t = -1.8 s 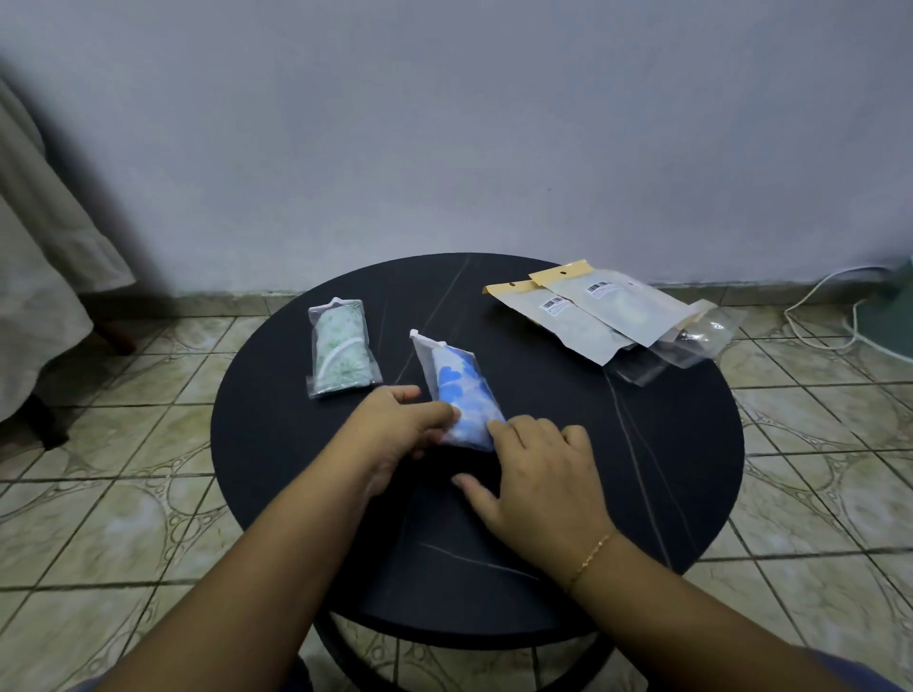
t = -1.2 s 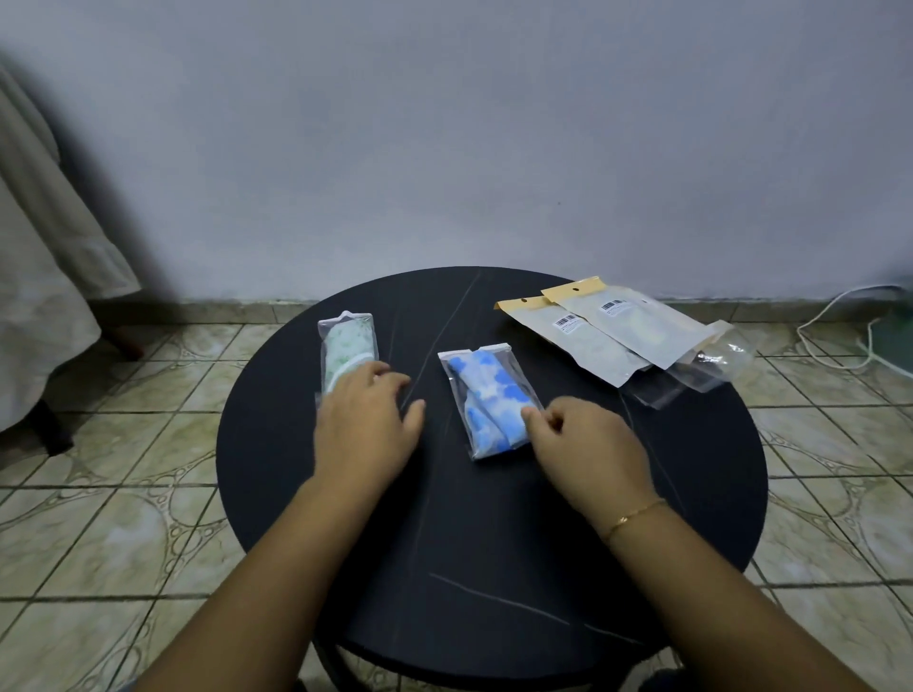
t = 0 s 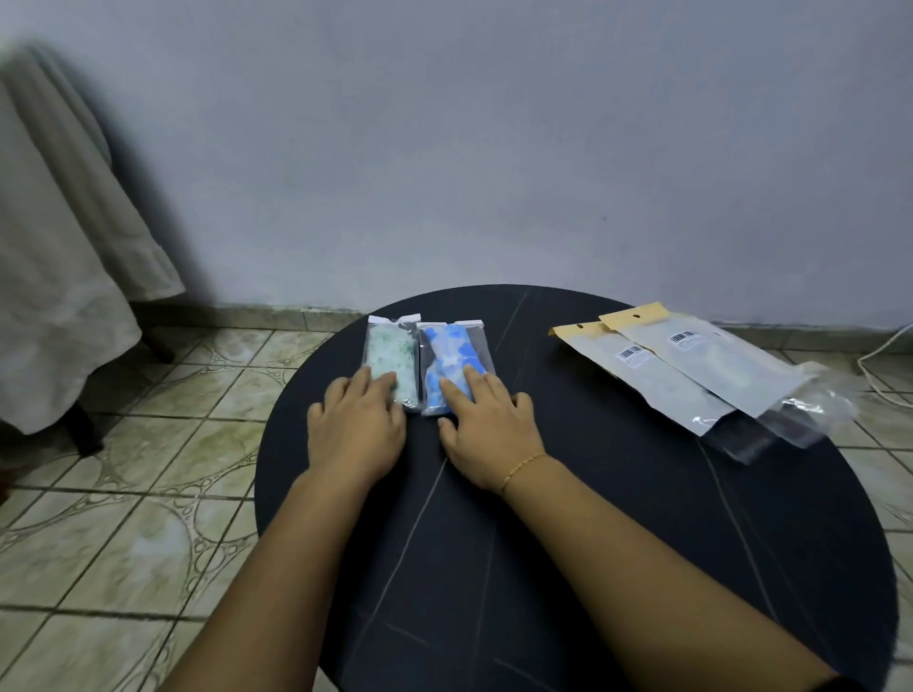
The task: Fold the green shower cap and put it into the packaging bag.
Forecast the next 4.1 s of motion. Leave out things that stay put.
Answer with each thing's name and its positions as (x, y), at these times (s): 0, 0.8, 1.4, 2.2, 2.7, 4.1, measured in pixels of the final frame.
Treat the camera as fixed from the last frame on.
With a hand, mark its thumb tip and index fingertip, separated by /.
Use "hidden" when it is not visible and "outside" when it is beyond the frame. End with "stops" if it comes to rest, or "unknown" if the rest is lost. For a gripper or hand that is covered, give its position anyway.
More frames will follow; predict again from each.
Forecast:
yellow packet with blue cap: (658, 378) (658, 378) (663, 371) (631, 433) (583, 512) (573, 490)
left hand: (397, 394)/(390, 363) (693, 423)/(690, 400) (758, 398)/(737, 388) (564, 512)/(581, 503) (540, 615)/(532, 584) (522, 526)/(515, 551)
right hand: (442, 410)/(443, 367) (777, 467)/(757, 457) (795, 484)/(754, 453) (669, 538)/(654, 472) (629, 628)/(605, 600) (625, 534)/(643, 576)

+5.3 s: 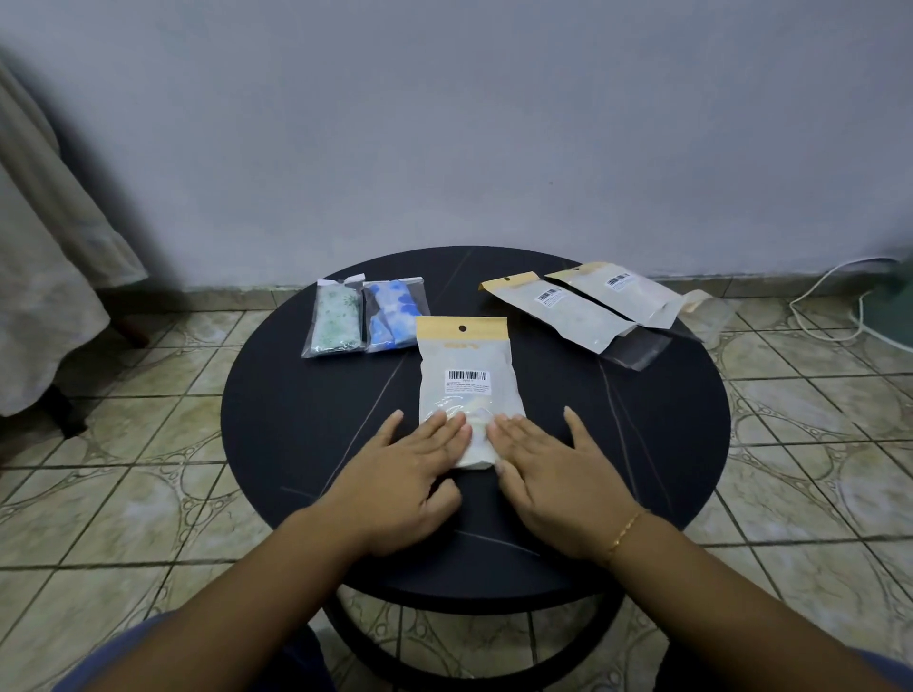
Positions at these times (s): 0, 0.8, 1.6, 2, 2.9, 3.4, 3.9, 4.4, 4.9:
blue shower cap in clear bag: (395, 312) (395, 312) (395, 312) (377, 314) (361, 310) (368, 315) stops
yellow packet with blue cap: (468, 388) (484, 366) (497, 380) (478, 347) (443, 311) stops
yellow packet with gray patterned cap: (561, 311) (561, 311) (561, 311) (561, 311) (556, 311) (553, 361) (559, 365) (563, 371) (559, 373)
left hand: (449, 480)/(475, 407) (457, 432)/(454, 359) (451, 362)/(456, 324) (387, 353)/(376, 325) (430, 340)/(427, 305) (501, 440)/(525, 392) (532, 421)/(540, 405) (528, 420)/(535, 421) (517, 405)/(512, 424)
right hand: (511, 463)/(484, 405) (470, 446)/(499, 417) (477, 425)/(482, 373) (450, 384)/(457, 347) (538, 348)/(554, 331) (635, 398)/(600, 359) (624, 443)/(607, 409) (611, 434)/(607, 439) (607, 406)/(627, 441)

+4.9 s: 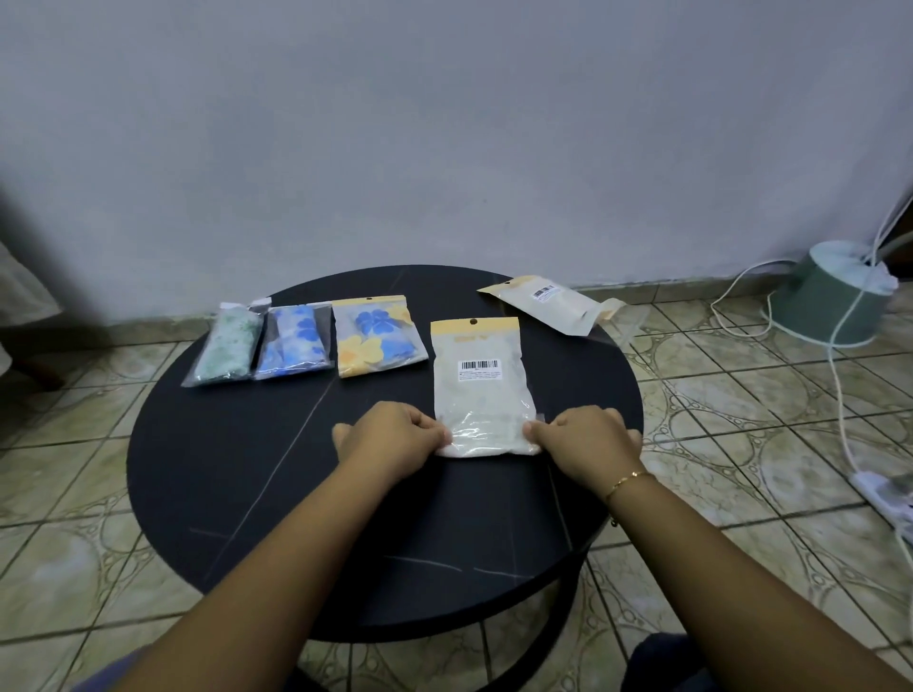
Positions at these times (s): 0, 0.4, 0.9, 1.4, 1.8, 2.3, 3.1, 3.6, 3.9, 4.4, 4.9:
blue shower cap in clear bag: (294, 340) (294, 340) (294, 340) (294, 340) (294, 340) (294, 340) (305, 313) (300, 323) stops
yellow packet with blue cap: (378, 335) (378, 335) (378, 335) (378, 335) (378, 335) (375, 332) (377, 323) (370, 318) (373, 325) stops
yellow packet with gray patterned cap: (482, 385) (478, 382) (473, 386) (482, 388) (512, 365) (491, 364) (439, 312) (449, 317) stops
yellow packet with pink cap: (546, 304) (546, 304) (546, 304) (546, 304) (546, 304) (546, 304) (546, 304) (555, 311) (559, 360) (552, 405) (551, 401)
left hand: (443, 420)/(439, 440) (456, 440)/(492, 399) (468, 467)/(467, 409) (455, 442)/(440, 393) (508, 429)/(518, 378) (432, 378)/(433, 347) (344, 331)/(331, 306) (438, 358)/(432, 322) (489, 429)/(500, 380) (499, 476)/(506, 443) (498, 456)/(511, 413)
right hand: (529, 414)/(549, 446) (521, 418)/(530, 390) (486, 454)/(489, 407) (469, 474)/(490, 404) (509, 397)/(528, 398) (480, 413)/(479, 366) (452, 312)/(462, 294) (550, 338)/(557, 332) (551, 378)/(556, 391) (625, 472)/(592, 415) (598, 467)/(578, 448)

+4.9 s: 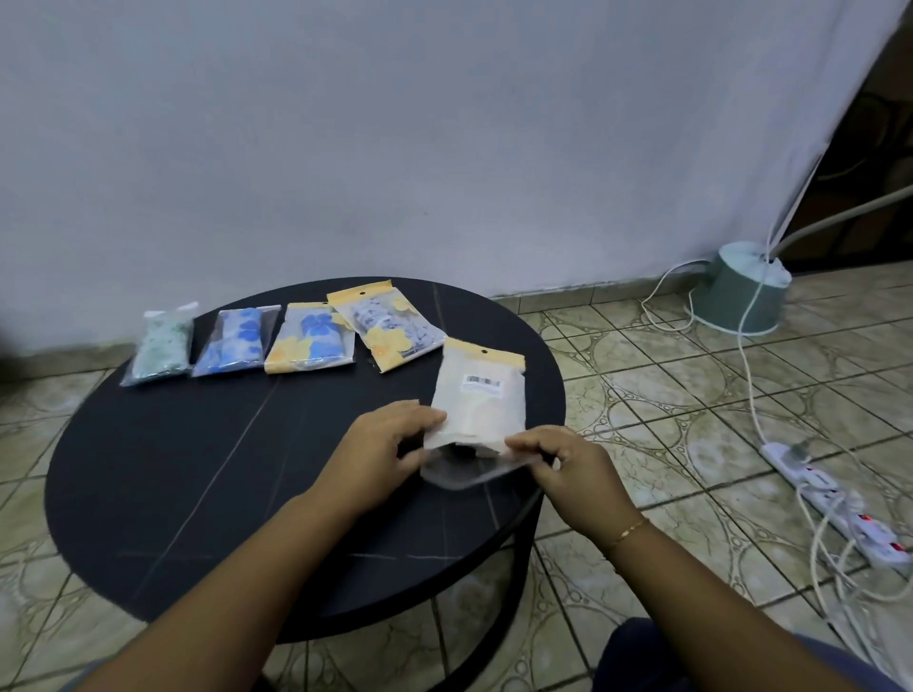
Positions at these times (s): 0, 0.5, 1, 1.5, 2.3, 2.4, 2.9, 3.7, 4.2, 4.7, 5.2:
yellow packet with pink cap: (479, 395) (479, 396) (478, 403) (474, 406) (468, 396) (469, 397) (467, 406) (464, 411) (497, 361) (519, 356) (513, 341)
left hand: (434, 451)/(445, 410) (442, 453)/(450, 442) (433, 424)/(429, 451) (434, 423)/(417, 406) (475, 469)/(478, 403) (474, 471)/(478, 405) (463, 454)/(465, 407) (467, 404)/(461, 368) (474, 339)/(451, 321) (500, 385)/(498, 377) (486, 366)/(489, 344)
right hand: (524, 453)/(505, 437) (527, 456)/(516, 445) (519, 425)/(521, 451) (510, 427)/(531, 428) (485, 447)/(476, 396) (485, 446)/(476, 398) (491, 437)/(492, 400) (475, 424)/(482, 385) (488, 397)/(502, 363) (488, 392)/(533, 377) (498, 376)/(504, 347)

